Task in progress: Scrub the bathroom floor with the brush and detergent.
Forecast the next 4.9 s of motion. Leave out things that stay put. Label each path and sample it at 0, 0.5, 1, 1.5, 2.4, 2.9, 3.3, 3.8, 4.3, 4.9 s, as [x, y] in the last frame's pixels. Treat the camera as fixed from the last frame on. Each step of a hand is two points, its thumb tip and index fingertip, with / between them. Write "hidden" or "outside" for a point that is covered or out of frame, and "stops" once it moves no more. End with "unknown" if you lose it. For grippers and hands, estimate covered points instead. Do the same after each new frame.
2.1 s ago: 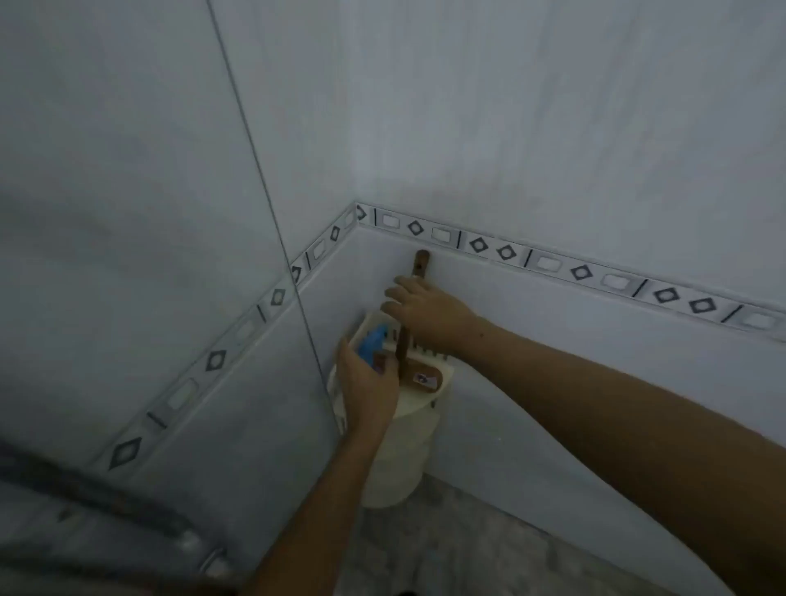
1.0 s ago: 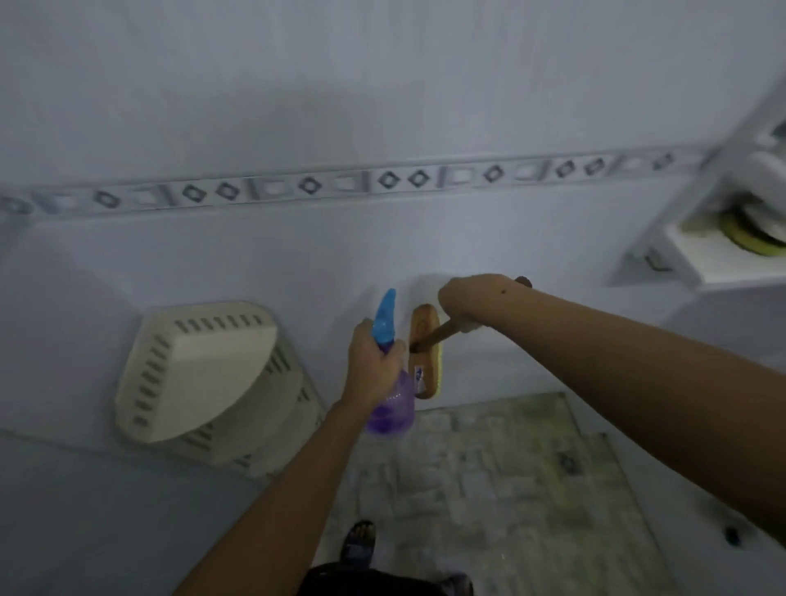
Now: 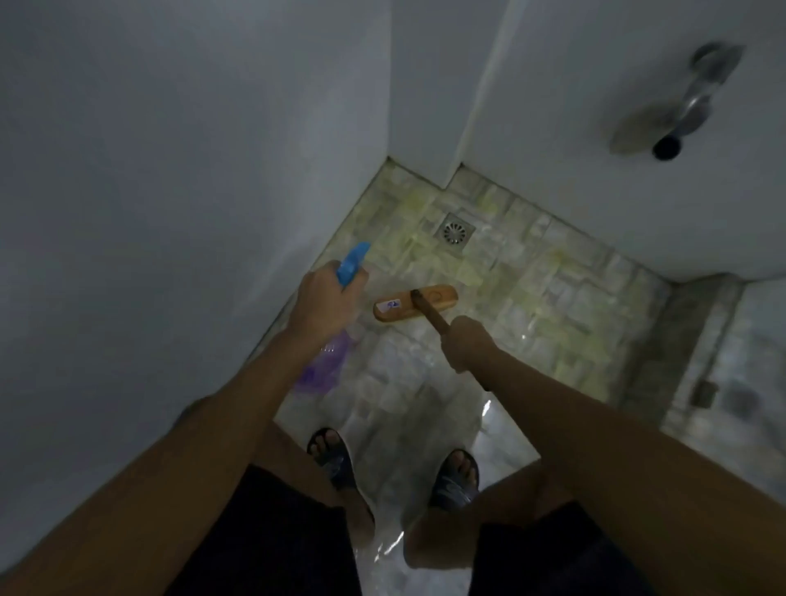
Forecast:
purple spray bottle with blue nozzle: [328, 353] [331, 330] [320, 324] [308, 308] [303, 300] [302, 303] [303, 299] [302, 301] [296, 295] [294, 295]
wooden scrub brush with handle: [420, 304] [395, 289] [389, 269] [415, 240] [368, 259] [363, 256] [411, 251] [416, 211] [391, 227] [399, 213]
left hand: [364, 267]/[350, 290] [369, 270]/[355, 285] [355, 265]/[343, 277] [336, 248]/[327, 264] [326, 239]/[319, 253] [326, 242]/[318, 257] [319, 234]/[315, 253] [323, 232]/[315, 255] [308, 225]/[305, 249] [306, 226]/[302, 249]
right hand: [450, 342]/[450, 346] [412, 312]/[418, 321] [399, 299]/[403, 303] [415, 266]/[420, 274] [390, 291]/[396, 296] [381, 284]/[389, 293] [421, 278]/[430, 289] [421, 237]/[421, 247] [416, 250]/[425, 259] [423, 235]/[433, 244]

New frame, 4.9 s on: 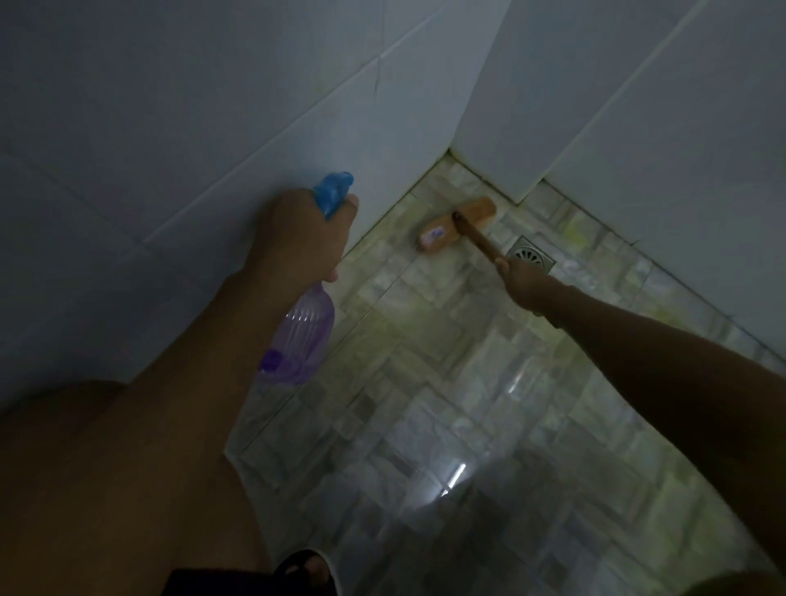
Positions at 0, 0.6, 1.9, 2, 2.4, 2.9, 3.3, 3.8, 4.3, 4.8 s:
purple spray bottle with blue nozzle: [305, 317] [304, 319] [236, 399] [231, 402] [258, 388] [256, 388] [296, 367] [311, 342] [294, 324] [285, 322]
wooden scrub brush with handle: [461, 224] [478, 207] [393, 273] [386, 279] [406, 345] [335, 362] [468, 312] [457, 302] [480, 220] [471, 230]
left hand: [355, 192]/[337, 234] [355, 192]/[336, 239] [291, 239]/[268, 282] [288, 241]/[264, 283] [305, 228]/[277, 261] [311, 242]/[279, 271] [361, 246]/[330, 269] [379, 235]/[354, 262] [351, 212]/[332, 246] [341, 196]/[320, 236]

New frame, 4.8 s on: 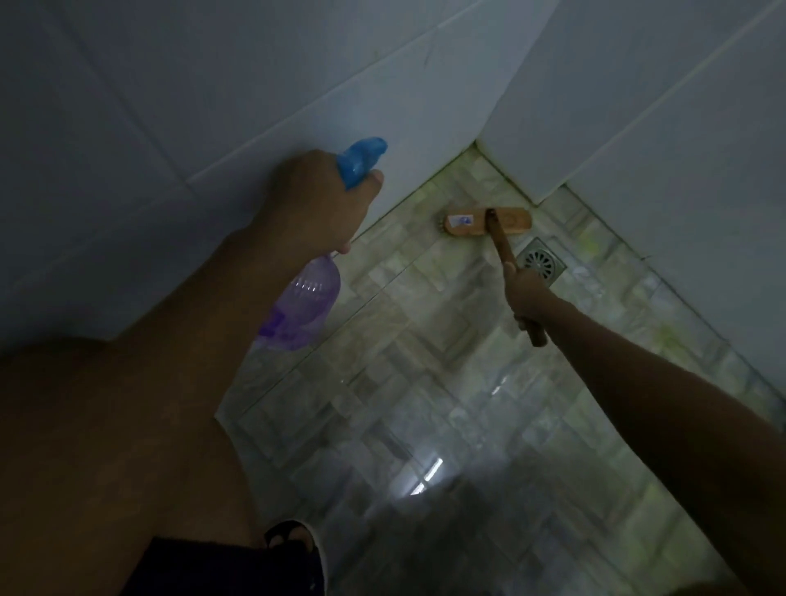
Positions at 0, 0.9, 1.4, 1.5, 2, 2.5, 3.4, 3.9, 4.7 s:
purple spray bottle with blue nozzle: [308, 288] [308, 283] [307, 284] [305, 284] [307, 285] [308, 284] [335, 301] [462, 350] [447, 330]
wooden scrub brush with handle: [491, 222] [499, 166] [503, 163] [498, 168] [498, 169] [483, 182] [460, 311] [558, 362] [627, 304]
left hand: [380, 166]/[353, 205] [383, 174]/[353, 211] [378, 174]/[354, 216] [378, 171]/[352, 214] [379, 175]/[355, 215] [382, 173]/[354, 212] [417, 207]/[394, 236] [591, 287]/[526, 306] [553, 266]/[501, 293]
right hand: [507, 261]/[507, 288] [462, 196]/[453, 207] [458, 185]/[450, 193] [456, 204]/[445, 212] [461, 210]/[453, 219] [470, 234]/[463, 245] [473, 375]/[479, 391] [551, 403]/[532, 422] [603, 332]/[584, 338]

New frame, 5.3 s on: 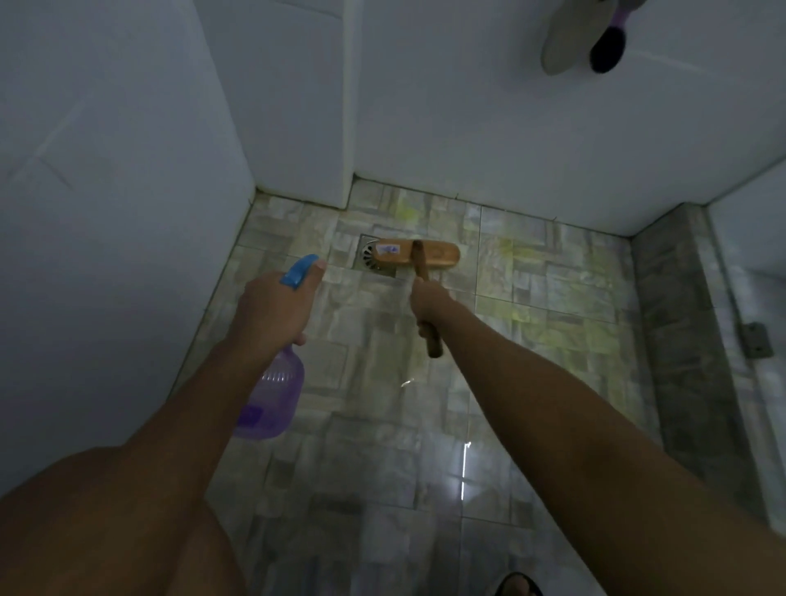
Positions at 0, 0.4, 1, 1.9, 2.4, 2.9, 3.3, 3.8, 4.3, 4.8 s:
purple spray bottle with blue nozzle: [278, 377] [265, 381] [307, 345] [303, 340] [291, 334] [307, 330] [301, 332] [318, 339] [388, 375] [513, 430]
wooden scrub brush with handle: [418, 254] [415, 276] [441, 301] [392, 227] [396, 208] [411, 204] [417, 202] [457, 259] [552, 378] [652, 481]
left hand: [323, 256]/[308, 303] [309, 259]/[295, 308] [345, 218]/[330, 272] [323, 204]/[312, 255] [305, 196]/[298, 249] [324, 194]/[315, 248] [321, 197]/[312, 254] [350, 214]/[339, 259] [465, 287]/[434, 322] [634, 385]/[585, 404]
right hand: [420, 283]/[416, 301] [430, 303]/[433, 320] [452, 336]/[452, 358] [405, 256]/[409, 273] [412, 235]/[414, 250] [423, 228]/[422, 245] [408, 241]/[410, 249] [456, 287]/[452, 310] [545, 410]/[532, 436] [643, 510]/[617, 531]

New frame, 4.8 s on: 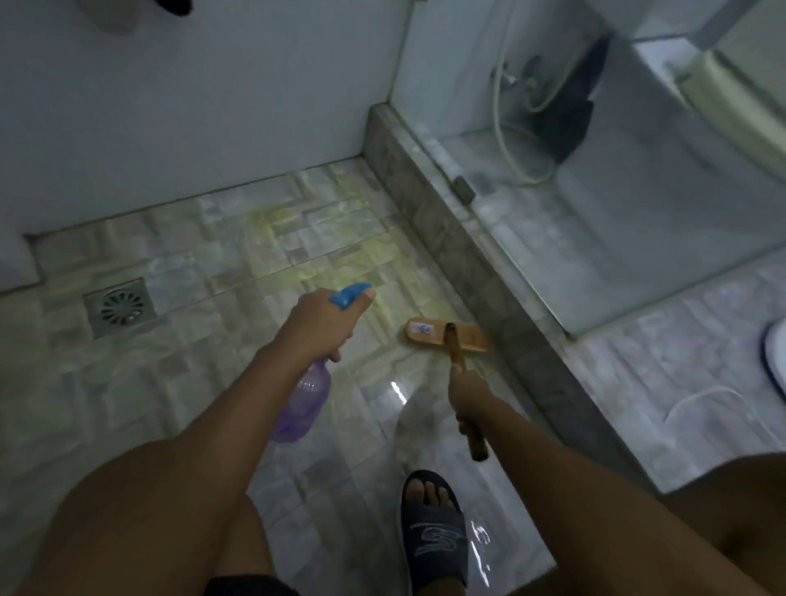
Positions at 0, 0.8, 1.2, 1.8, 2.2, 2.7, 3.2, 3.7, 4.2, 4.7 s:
purple spray bottle with blue nozzle: [308, 387] [360, 389] [342, 378] [304, 370] [304, 373] [272, 349] [286, 297] [237, 326] [196, 335] [212, 329]
wooden scrub brush with handle: [451, 337] [428, 351] [468, 336] [438, 340] [391, 348] [391, 281] [361, 234] [336, 278] [293, 281] [286, 272]
left hand: [371, 286]/[354, 324] [440, 298]/[400, 330] [402, 286]/[375, 324] [354, 266]/[334, 308] [361, 272]/[341, 304] [324, 245]/[304, 285] [323, 182]/[302, 234] [264, 220]/[254, 268] [220, 214]/[208, 264] [245, 220]/[233, 262]
right hand: [454, 362]/[451, 389] [440, 383]/[443, 405] [476, 363]/[471, 383] [451, 371]/[455, 397] [407, 382]/[414, 408] [401, 301]/[403, 318] [374, 257]/[375, 274] [360, 302]/[371, 324] [320, 308]/[332, 329] [310, 298]/[321, 318]

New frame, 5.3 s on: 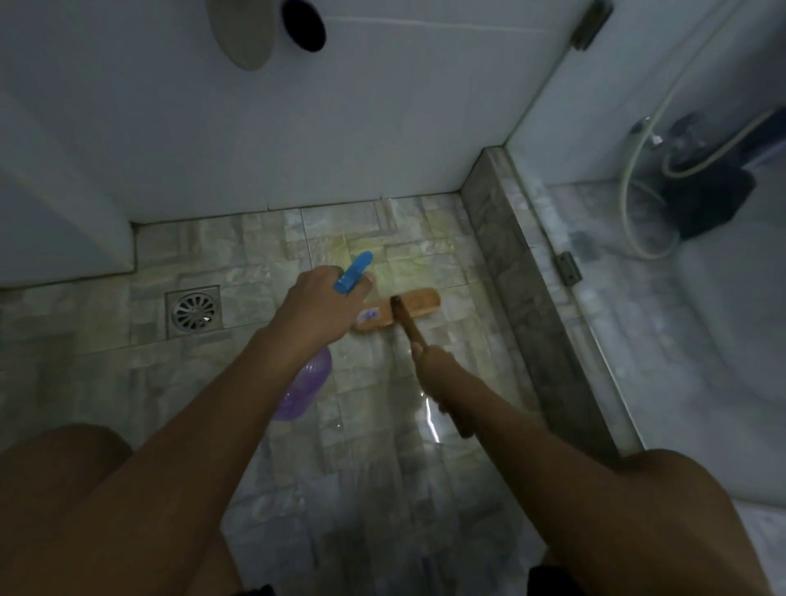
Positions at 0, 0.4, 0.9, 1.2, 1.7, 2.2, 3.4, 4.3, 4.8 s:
purple spray bottle with blue nozzle: [309, 372] [332, 362] [364, 356] [323, 373] [296, 386] [315, 366] [281, 366] [259, 356] [280, 352]
wooden scrub brush with handle: [399, 308] [481, 322] [441, 305] [427, 236] [396, 299] [398, 297] [396, 341] [368, 314] [405, 243]
left hand: [371, 268]/[346, 305] [396, 266]/[369, 302] [416, 255]/[396, 290] [370, 261]/[352, 300] [347, 272]/[329, 309] [356, 252]/[336, 299] [323, 245]/[310, 286] [287, 229]/[280, 269] [310, 226]/[304, 266]
right hand: [414, 341]/[419, 362] [492, 352]/[491, 380] [462, 332]/[466, 355] [430, 266]/[428, 279] [415, 331]/[421, 354] [414, 328]/[421, 351] [418, 370]/[429, 391] [395, 347]/[405, 367] [411, 269]/[411, 291]

